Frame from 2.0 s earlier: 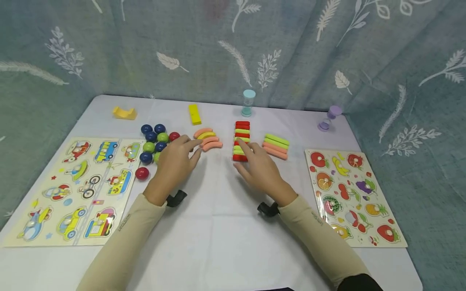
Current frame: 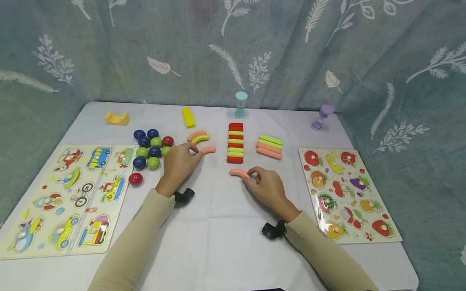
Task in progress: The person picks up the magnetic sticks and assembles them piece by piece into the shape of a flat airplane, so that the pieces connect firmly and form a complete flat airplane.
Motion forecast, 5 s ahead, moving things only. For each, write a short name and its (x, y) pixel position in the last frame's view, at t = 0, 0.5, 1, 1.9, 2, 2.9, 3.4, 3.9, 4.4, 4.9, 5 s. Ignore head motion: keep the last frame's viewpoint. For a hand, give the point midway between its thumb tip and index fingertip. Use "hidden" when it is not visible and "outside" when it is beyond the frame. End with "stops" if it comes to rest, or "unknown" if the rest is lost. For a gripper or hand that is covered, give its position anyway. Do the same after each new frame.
pink curved magnetic stick: (240, 173) (237, 171) (232, 172) (223, 179) (222, 178) (213, 178) (212, 175) stops
pink curved magnetic stick: (206, 150) (211, 172) (212, 172) (210, 195) (210, 195) (210, 203) (211, 199) stops
short red magnetic stick: (234, 160) (234, 160) (234, 160) (234, 160) (234, 160) (234, 160) (234, 161) (228, 170) (226, 172) (224, 175) (222, 177)
left hand: (193, 154) (200, 175) (207, 171) (214, 178) (214, 179) (209, 178) (209, 175) stops
right hand: (236, 177) (230, 175) (225, 172) (219, 178) (219, 178) (224, 172) (230, 162) (225, 170) (223, 172) (221, 182) (220, 181)

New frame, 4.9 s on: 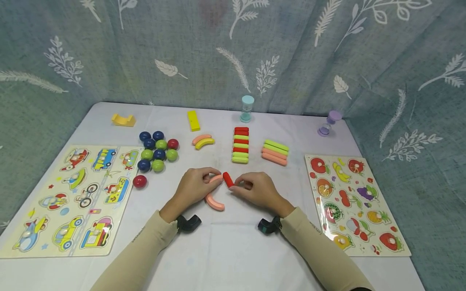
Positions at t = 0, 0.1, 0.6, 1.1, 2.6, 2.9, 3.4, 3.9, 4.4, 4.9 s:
pink curved magnetic stick: (214, 204) (214, 203) (212, 208) (212, 204) (180, 211) (169, 218) (167, 218) (167, 218) (169, 217) (187, 197)
short red magnetic stick: (228, 180) (226, 182) (229, 183) (229, 178) (210, 191) (200, 195) (193, 191) (193, 189) (196, 190) (219, 194)
green magnetic ball: (172, 155) (172, 155) (172, 155) (172, 155) (172, 155) (172, 155) (172, 155) (169, 155) (185, 160) (235, 179)
left hand: (212, 178) (213, 178) (216, 182) (211, 178) (197, 187) (185, 192) (177, 189) (177, 189) (180, 189) (207, 187)
right hand: (225, 187) (223, 186) (223, 180) (226, 178) (215, 190) (201, 177) (171, 159) (163, 156) (177, 160) (226, 180)

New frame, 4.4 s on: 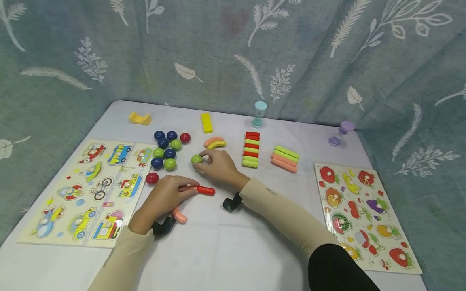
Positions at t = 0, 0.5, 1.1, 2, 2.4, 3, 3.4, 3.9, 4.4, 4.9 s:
pink curved magnetic stick: hidden hidden (233, 182) (234, 181) (235, 183) (233, 180) (235, 179) (230, 171) stops
pink curved magnetic stick: (179, 216) (198, 197) (221, 176) (221, 176) (221, 179) (217, 177) (218, 175) (210, 169) stops
short red magnetic stick: (206, 191) (233, 197) (236, 200) (239, 201) (240, 199) (239, 198) (240, 196) (233, 187) stops
green magnetic ball: (197, 161) (246, 182) (239, 211) (238, 212) (236, 215) (233, 214) (233, 211) (234, 209) (233, 208) (230, 204)
left hand: (191, 189) (217, 189) (225, 194) (227, 200) (213, 182) (199, 180) (200, 177) (222, 207) (227, 208) (224, 204)
right hand: (189, 160) (236, 183) (231, 212) (230, 214) (229, 216) (228, 215) (229, 212) (231, 209) (245, 172) (246, 166)

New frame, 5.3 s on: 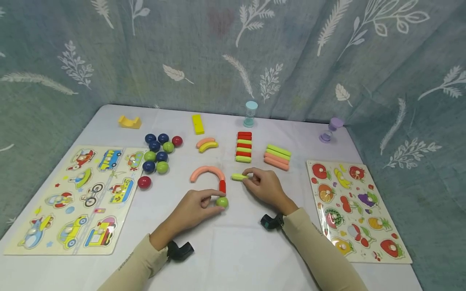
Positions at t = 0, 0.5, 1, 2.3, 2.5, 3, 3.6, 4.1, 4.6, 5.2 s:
short light green magnetic stick: (240, 177) (238, 189) (235, 199) stops
red magnetic ball: (144, 183) (144, 183) (144, 183) (144, 183) (144, 181) (184, 182) (248, 197) (249, 200) stops
right hand: (235, 178) (233, 190) (230, 200) (226, 198) (228, 199) (231, 200) (262, 183) (251, 193) stops

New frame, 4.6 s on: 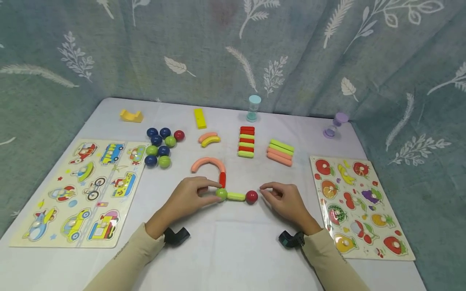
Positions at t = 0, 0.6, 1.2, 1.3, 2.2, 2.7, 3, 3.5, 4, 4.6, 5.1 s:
yellow curved magnetic stick: (210, 140) (210, 140) (210, 140) (210, 140) (210, 140) (214, 155) (216, 155) (240, 159) (270, 197) (267, 210) (266, 212)
right hand: (252, 191) (252, 190) (247, 166) (245, 162) (208, 140) (211, 154) (208, 155) (231, 160) (261, 195) (260, 203) (245, 197)

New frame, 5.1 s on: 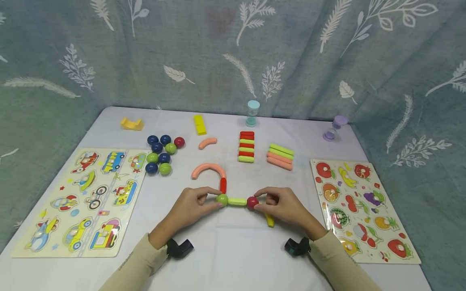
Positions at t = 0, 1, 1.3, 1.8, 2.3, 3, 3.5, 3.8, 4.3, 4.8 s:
green magnetic ball: (165, 169) (165, 169) (165, 169) (165, 169) (164, 168) (195, 195) (242, 235) (251, 241) (258, 242) (260, 240)
left hand: (212, 199) (213, 199) (195, 184) (163, 168) (157, 167) (188, 196) (233, 235) (243, 241) (251, 243) (248, 236)
right hand: (246, 202) (245, 203) (246, 204) (259, 208) (257, 208) (253, 214) (252, 214) (251, 213) stops

